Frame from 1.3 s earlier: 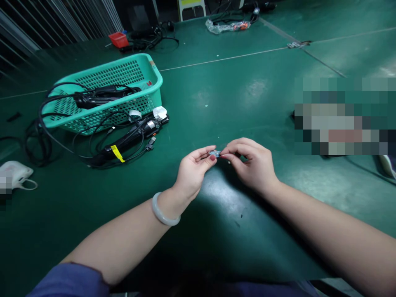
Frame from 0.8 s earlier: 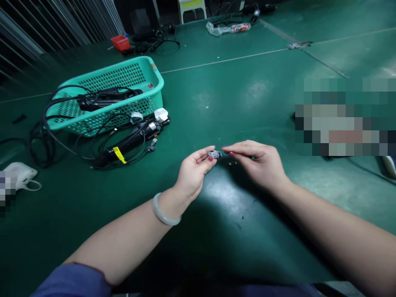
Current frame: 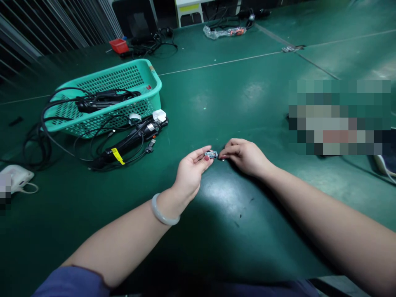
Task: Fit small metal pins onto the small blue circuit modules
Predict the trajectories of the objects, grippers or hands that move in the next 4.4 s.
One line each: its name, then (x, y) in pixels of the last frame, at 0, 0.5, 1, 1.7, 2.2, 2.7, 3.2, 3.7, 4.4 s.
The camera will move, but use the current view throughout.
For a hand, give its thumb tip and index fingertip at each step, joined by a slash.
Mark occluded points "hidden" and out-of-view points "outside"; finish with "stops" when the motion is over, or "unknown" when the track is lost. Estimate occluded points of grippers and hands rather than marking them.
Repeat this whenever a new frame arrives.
flat slotted metal pin: (224, 159) (225, 159) (223, 163) (219, 169) (225, 155) (222, 161) hidden hidden hidden
left hand: (212, 156)/(211, 148) (212, 156)/(211, 148) (212, 156)/(211, 148) (214, 158)/(211, 147) (217, 160)/(214, 149) (221, 164)/(218, 152) (214, 158)/(212, 148) stops
right hand: (226, 153)/(220, 158) (228, 154)/(218, 156) (227, 160)/(228, 164) (222, 165)/(224, 169) (233, 153)/(232, 157) (226, 156)/(225, 158) (223, 171)/(223, 167) (226, 158)/(223, 159) (221, 159)/(219, 158)

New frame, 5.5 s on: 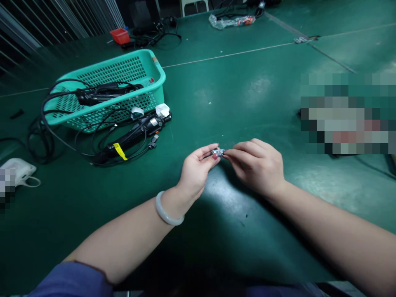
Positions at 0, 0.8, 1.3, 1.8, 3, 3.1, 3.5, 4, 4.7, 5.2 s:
small blue circuit module: (218, 153) (216, 150) (162, 165) (149, 176) (208, 146) (206, 146) (210, 148) (220, 152) stops
left hand: (220, 155)/(218, 145) (213, 152)/(215, 144) (160, 166)/(162, 158) (154, 177)/(155, 172) (207, 144)/(210, 140) (204, 142)/(208, 139) (213, 151)/(216, 141) (226, 159)/(225, 140) stops
right hand: (228, 156)/(224, 154) (228, 155)/(227, 149) (242, 143)/(238, 143) (243, 142)/(239, 145) (218, 167)/(212, 156) (215, 165)/(210, 158) (226, 158)/(221, 155) (226, 153)/(224, 149) (231, 154)/(226, 153) (230, 153)/(226, 153)

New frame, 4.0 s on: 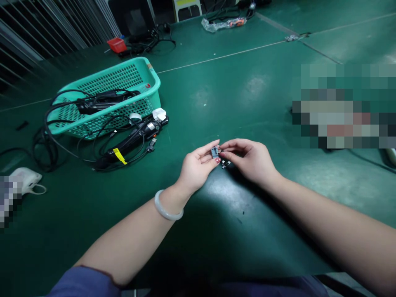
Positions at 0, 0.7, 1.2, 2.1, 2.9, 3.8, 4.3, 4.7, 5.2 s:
small blue circuit module: (215, 153) (215, 153) (216, 154) (198, 144) (217, 156) (211, 150) (217, 157) (214, 152) (214, 152)
flat slotted metal pin: (225, 165) (225, 165) (225, 165) (225, 165) (225, 165) (225, 165) (225, 165) (225, 165) (227, 155)
left hand: (221, 160)/(219, 141) (222, 158)/(220, 142) (219, 159)/(220, 143) (200, 145)/(201, 137) (217, 155)/(223, 150) (214, 153)/(214, 143) (226, 161)/(218, 151) (219, 154)/(214, 146) (218, 155)/(213, 145)
right hand: (220, 153)/(219, 149) (226, 154)/(221, 153) (224, 153)/(221, 153) (209, 164)/(210, 165) (222, 153)/(216, 158) (227, 160)/(226, 166) (227, 153)/(224, 157) (230, 151)/(226, 154) (231, 154)/(230, 157)

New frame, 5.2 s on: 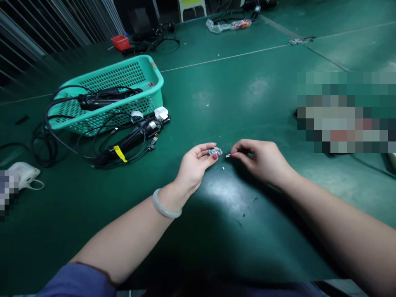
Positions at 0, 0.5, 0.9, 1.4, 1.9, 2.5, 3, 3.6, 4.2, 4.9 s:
small blue circuit module: (215, 152) (215, 152) (214, 151) (216, 153) (217, 154) (216, 152) (217, 153) (219, 156) (218, 153) (141, 179)
left hand: (220, 156)/(215, 145) (222, 156)/(214, 149) (220, 154)/(213, 148) (224, 156)/(214, 150) (225, 159)/(218, 151) (221, 154)/(215, 148) (222, 156)/(216, 149) (227, 162)/(219, 152) (222, 158)/(218, 150) (149, 179)/(144, 173)
right hand: (233, 154)/(231, 157) (229, 154)/(224, 149) (232, 159)/(225, 159) (228, 156)/(226, 157) (227, 156)/(225, 160) (237, 155)/(232, 160) (235, 157)/(225, 157) (238, 148)/(237, 151) (233, 149)/(228, 153) (234, 148)/(231, 153)

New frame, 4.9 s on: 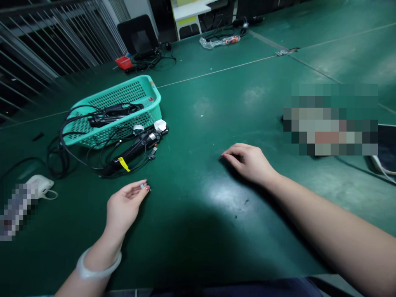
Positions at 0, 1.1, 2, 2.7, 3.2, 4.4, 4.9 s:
small blue circuit module: (144, 186) (202, 156) (213, 159) (216, 162) (216, 163) (212, 161) (199, 153)
small metal pin: hidden (220, 168) (218, 159) (220, 160) (220, 162) (215, 160) hidden
left hand: (150, 187)/(146, 181) (202, 155)/(203, 151) (217, 163)/(214, 152) (219, 167)/(218, 154) (220, 168)/(218, 155) (220, 164)/(212, 155) (201, 155)/(198, 148)
right hand: (225, 155)/(223, 159) (220, 173)/(216, 169) (219, 160)/(219, 158) (223, 162)/(220, 155) (220, 160)/(222, 156) (218, 159)/(216, 160) (215, 165)/(212, 163)

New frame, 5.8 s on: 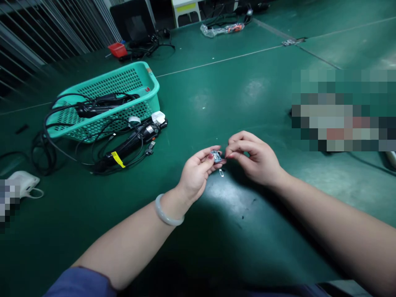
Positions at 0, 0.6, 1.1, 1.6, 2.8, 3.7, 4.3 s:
small blue circuit module: (217, 156) (218, 158) (209, 151) (215, 156) (210, 152) (211, 152) (219, 159)
flat slotted metal pin: (222, 172) (222, 172) (222, 172) (222, 172) (222, 172) (218, 171) (226, 159)
left hand: (215, 155)/(219, 149) (216, 155)/(219, 150) (209, 152)/(208, 144) (221, 161)/(213, 151) (213, 155)/(207, 148) (214, 155)/(208, 147) (226, 163)/(219, 153)
right hand: (231, 151)/(226, 157) (230, 149)/(222, 154) (227, 165)/(225, 170) (227, 157)/(223, 158) (224, 166)/(220, 159) (224, 167)/(223, 172) (230, 154)/(227, 159)

